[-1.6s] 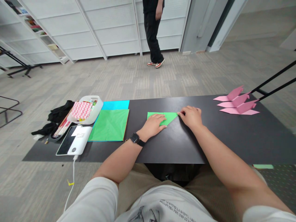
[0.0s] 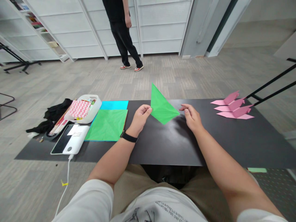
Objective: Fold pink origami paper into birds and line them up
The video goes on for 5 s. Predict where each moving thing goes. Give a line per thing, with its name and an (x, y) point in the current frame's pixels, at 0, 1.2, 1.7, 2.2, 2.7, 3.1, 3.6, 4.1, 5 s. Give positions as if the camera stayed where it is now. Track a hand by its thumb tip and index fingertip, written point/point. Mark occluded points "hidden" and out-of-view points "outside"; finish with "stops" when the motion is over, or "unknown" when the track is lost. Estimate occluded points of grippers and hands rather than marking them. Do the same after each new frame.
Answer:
folded green origami paper: (162, 108) (167, 122) (165, 121) (162, 117) (162, 116) (161, 116) (162, 117) (162, 118) (162, 120)
left hand: (152, 109)/(151, 110) (164, 131)/(165, 128) (163, 130)/(165, 128) (163, 125)/(164, 126) (162, 125)/(163, 126) (162, 126)/(162, 126) (161, 126)/(160, 126) (160, 128)/(160, 127) (160, 129)/(161, 124)
right hand: (185, 110)/(181, 105) (174, 119)/(170, 117) (172, 123)/(168, 122) (169, 131)/(167, 123) (171, 122)/(169, 121) (173, 121)/(170, 122) (174, 120)/(172, 120) stops

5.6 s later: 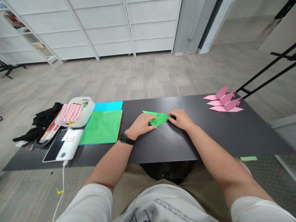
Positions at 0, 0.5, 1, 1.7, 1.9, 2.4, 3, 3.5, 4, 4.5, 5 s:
right hand: (168, 118)/(167, 117) (168, 117)/(167, 116) (167, 117)/(166, 115) (167, 117)/(166, 115) (167, 117)/(166, 115) (166, 116)/(165, 115) (161, 127)/(158, 128) (162, 126)/(160, 127) (170, 119)/(167, 119) (174, 115)/(172, 115) (168, 120)/(165, 119)

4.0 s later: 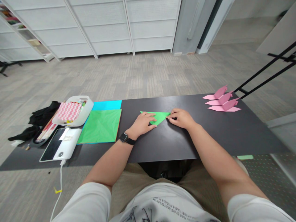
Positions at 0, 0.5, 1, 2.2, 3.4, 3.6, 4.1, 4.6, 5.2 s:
folded green origami paper: (158, 117) (158, 117) (158, 117) (156, 118) (156, 115) (158, 110) (157, 109) (157, 113) (157, 115)
left hand: (156, 126)/(156, 122) (156, 126)/(156, 122) (156, 126)/(157, 122) (155, 127)/(157, 121) (153, 122)/(152, 117) (153, 117)/(149, 108) (151, 113)/(148, 113) (148, 113)/(149, 113) (150, 115)/(151, 115)
right hand: (169, 119)/(166, 119) (173, 114)/(171, 114) (167, 119)/(164, 118) (160, 120)/(156, 119) (161, 113)/(161, 113) (163, 109)/(163, 109) (163, 112)/(163, 112) (164, 112)/(162, 108) (163, 114)/(160, 114)

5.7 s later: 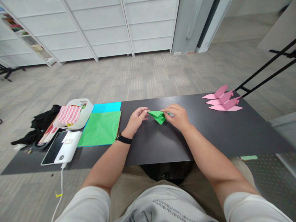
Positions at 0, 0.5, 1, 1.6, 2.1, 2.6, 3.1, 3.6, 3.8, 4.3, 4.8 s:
folded green origami paper: (158, 117) (157, 119) (158, 120) (160, 121) (165, 122) (165, 121) (158, 126) (159, 127) (159, 127) (157, 128) (157, 129)
left hand: (148, 111)/(148, 109) (148, 110)/(148, 113) (150, 113)/(149, 115) (150, 114)/(148, 114) (153, 117)/(150, 116) (153, 117)/(150, 117) (149, 113)/(147, 116) (155, 118)/(153, 117) (154, 119)/(152, 116) (152, 120)/(154, 121) (155, 122)/(156, 118)
right hand: (164, 112)/(160, 113) (162, 114)/(158, 113) (164, 113)/(160, 113) (166, 112)/(162, 110) (163, 114)/(161, 112) (164, 113)/(162, 112) (173, 104)/(161, 115) (159, 119)/(158, 115) (160, 118)/(158, 114) (160, 121)/(155, 118) (159, 121)/(156, 118)

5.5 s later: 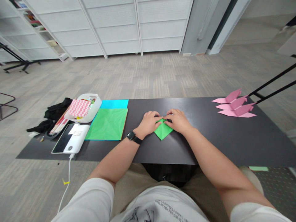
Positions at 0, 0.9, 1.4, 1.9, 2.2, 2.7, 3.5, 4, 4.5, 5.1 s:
folded green origami paper: (163, 129) (163, 129) (163, 127) (163, 127) (162, 127) (161, 127) (161, 127) (163, 127) (159, 119) (159, 119)
left hand: (161, 123)/(164, 119) (160, 122)/(163, 118) (161, 121)/(162, 115) (161, 121)/(162, 116) (159, 121)/(161, 118) (152, 122)/(158, 120) (149, 127)/(150, 125) (162, 125)/(165, 120) (155, 121)/(159, 120) (155, 120)/(160, 119)
right hand: (165, 122)/(163, 120) (177, 133)/(173, 130) (167, 117)/(164, 115) (165, 119)/(162, 116) (165, 119)/(162, 116) (165, 119)/(162, 116) (165, 119)/(162, 116) (166, 119)/(163, 116) stops

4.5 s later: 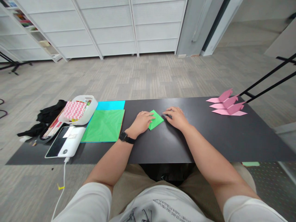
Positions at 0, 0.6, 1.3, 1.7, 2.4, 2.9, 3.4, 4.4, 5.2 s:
left hand: (151, 121)/(156, 120) (151, 121)/(156, 119) (152, 121)/(158, 120) (155, 125)/(160, 123) (156, 129)/(159, 126) (157, 129)/(158, 127) (158, 129)/(157, 128) (157, 130)/(159, 124) (158, 128)/(161, 122)
right hand: (166, 116)/(161, 114) (164, 117)/(161, 116) (163, 120)/(158, 118) (164, 120)/(162, 121) (165, 119)/(164, 120) (165, 118)/(164, 119) (163, 118)/(163, 118) (161, 118)/(162, 118) (165, 113)/(166, 113)

